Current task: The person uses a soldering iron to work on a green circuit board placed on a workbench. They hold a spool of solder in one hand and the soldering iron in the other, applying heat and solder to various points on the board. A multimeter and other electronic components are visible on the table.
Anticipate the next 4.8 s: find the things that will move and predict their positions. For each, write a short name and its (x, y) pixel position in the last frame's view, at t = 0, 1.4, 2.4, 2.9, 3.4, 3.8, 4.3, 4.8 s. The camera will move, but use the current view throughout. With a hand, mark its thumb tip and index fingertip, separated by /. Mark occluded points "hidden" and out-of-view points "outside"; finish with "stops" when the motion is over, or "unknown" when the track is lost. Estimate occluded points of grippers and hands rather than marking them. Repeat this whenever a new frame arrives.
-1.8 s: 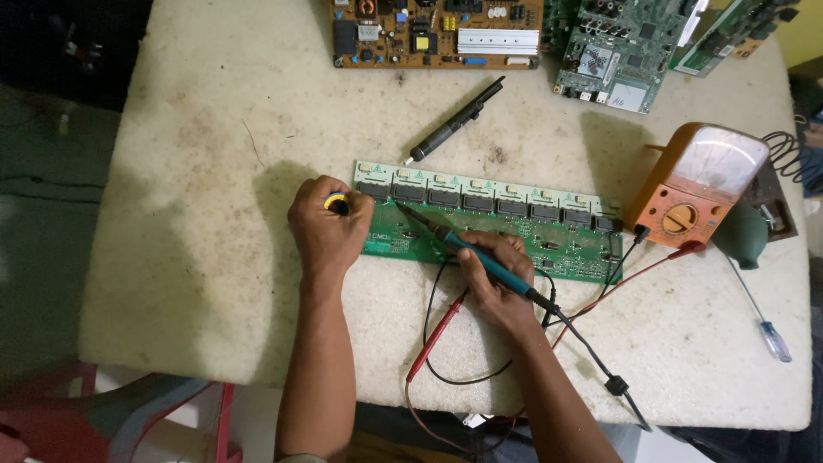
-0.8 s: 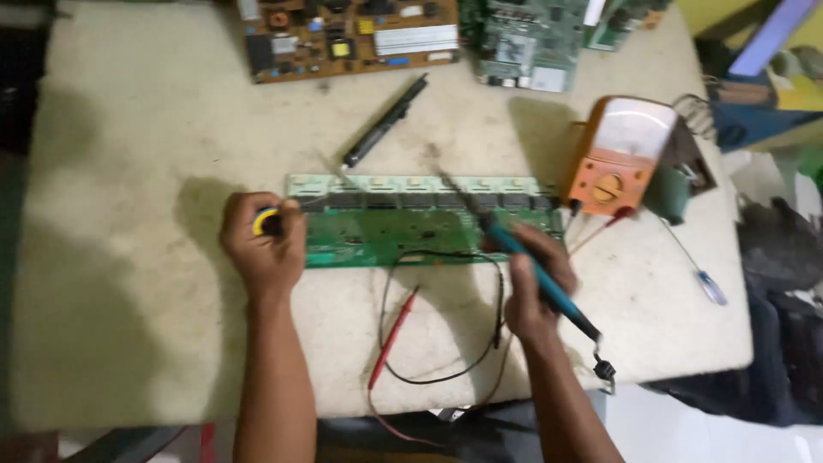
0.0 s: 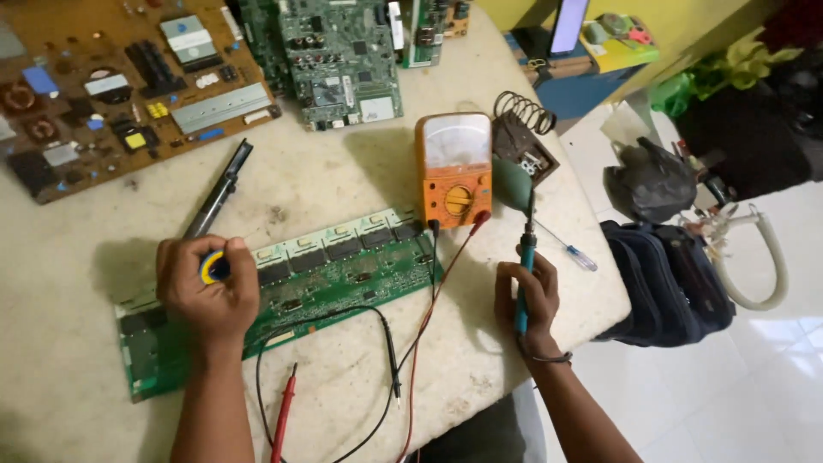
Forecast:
teal soldering iron: (526, 266) (525, 263) (525, 263) (525, 263) (526, 263) (526, 263) (528, 265) (383, 315)
yellow and blue solder spool: (215, 268) (222, 275) (225, 275) (228, 275) (231, 274) (237, 274) (224, 275) (272, 296)
left hand: (229, 237)/(222, 248) (240, 251)/(230, 259) (243, 251)/(233, 259) (244, 251)/(237, 258) (248, 250)/(239, 259) (265, 254)/(246, 259) (285, 256)/(255, 267) (316, 297)/(295, 296)
right hand: (504, 268)/(504, 268) (504, 261)/(505, 265) (505, 263)/(507, 266) (505, 263)/(506, 266) (505, 262)/(506, 266) (504, 263)/(506, 266) (507, 265)/(509, 267) (356, 321)/(353, 319)

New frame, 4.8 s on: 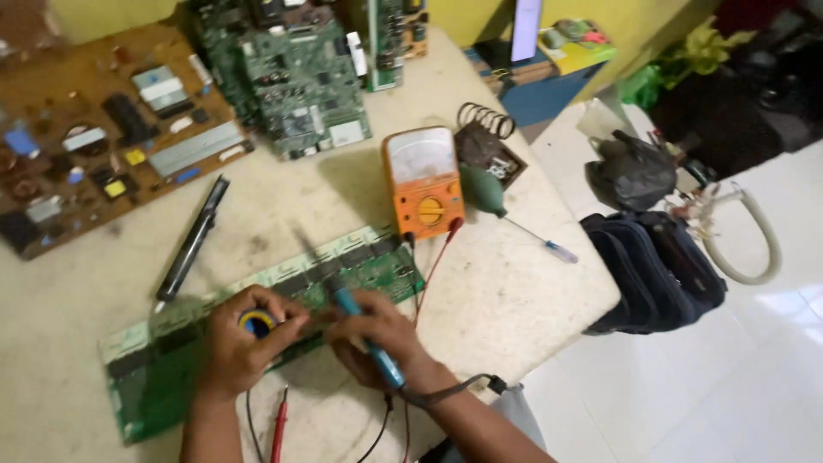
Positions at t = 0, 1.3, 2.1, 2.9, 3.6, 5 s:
teal soldering iron: (361, 328) (400, 330) (393, 330) stops
yellow and blue solder spool: (256, 323) (242, 304) stops
left hand: (300, 319)/(279, 320) (271, 290)/(258, 295) stops
right hand: (336, 336)/(331, 334) (374, 326)/(374, 313) (369, 322)/(369, 310) stops

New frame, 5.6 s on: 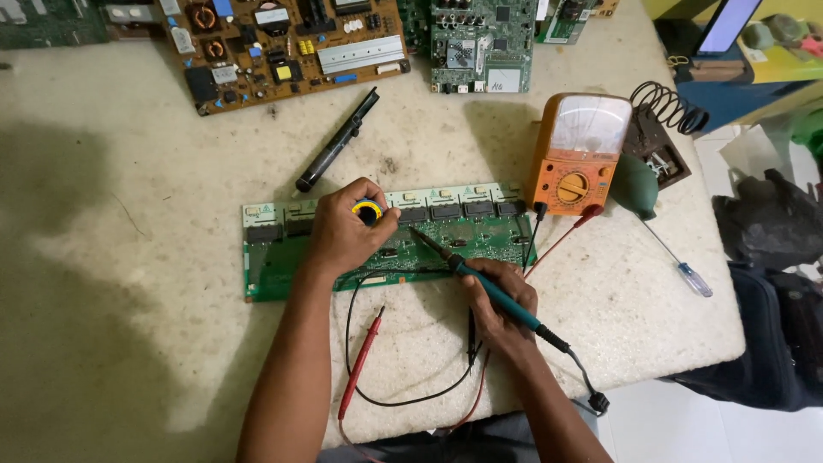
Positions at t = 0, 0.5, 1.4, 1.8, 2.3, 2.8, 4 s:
teal soldering iron: (491, 289) (494, 289) (495, 287) (494, 287) (495, 290) (758, 229) (710, 166)
yellow and blue solder spool: (366, 212) (367, 212) (368, 213) (369, 212) (365, 211) (344, 207) (367, 213)
left hand: (396, 212)/(383, 214) (393, 210)/(384, 211) (397, 208)/(383, 210) (396, 212)/(385, 213) (395, 213)/(379, 210) (373, 208)/(359, 205) (398, 214)/(381, 218)
right hand: (468, 277)/(470, 262) (474, 277)/(475, 263) (475, 275)/(476, 262) (474, 275)/(476, 264) (470, 276)/(472, 262) (745, 206)/(713, 214) (689, 205)/(669, 197)

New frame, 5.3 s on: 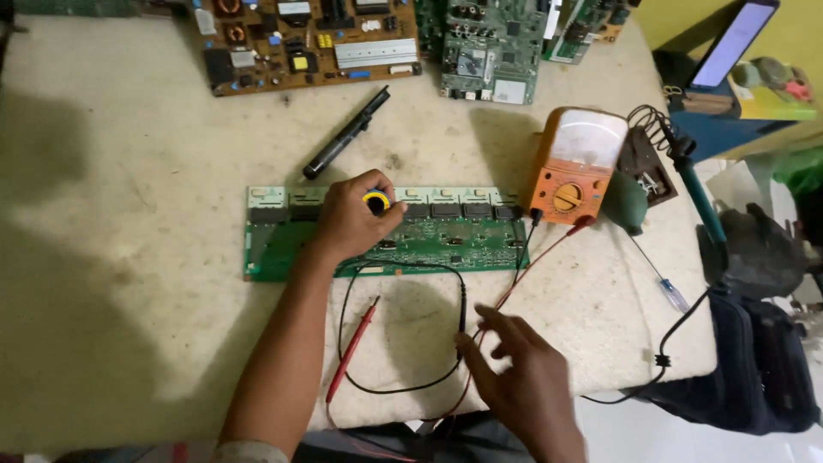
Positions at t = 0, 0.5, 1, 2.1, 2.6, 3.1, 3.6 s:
yellow and blue solder spool: (375, 202) (376, 203) (374, 203) (370, 204) (370, 210) (405, 243) hidden
black multimeter probe: (463, 318) (470, 316) (432, 319) (559, 281) (628, 306) (590, 287) (562, 274)
red multimeter probe: (351, 350) (351, 350) (351, 350) (564, 317) (601, 350) (564, 340) (519, 319)
left hand: (403, 205)/(388, 205) (404, 206)/(389, 204) (403, 207)/(387, 208) (397, 207)/(387, 205) (400, 208)/(388, 206) (441, 241)/(429, 232) (453, 222)/(446, 215)
right hand: (460, 342)/(474, 310) (459, 332)/(452, 324) (439, 337)/(427, 325) (535, 293)/(532, 287) (601, 315)/(599, 302) (563, 301)/(556, 281) (532, 310)/(540, 296)

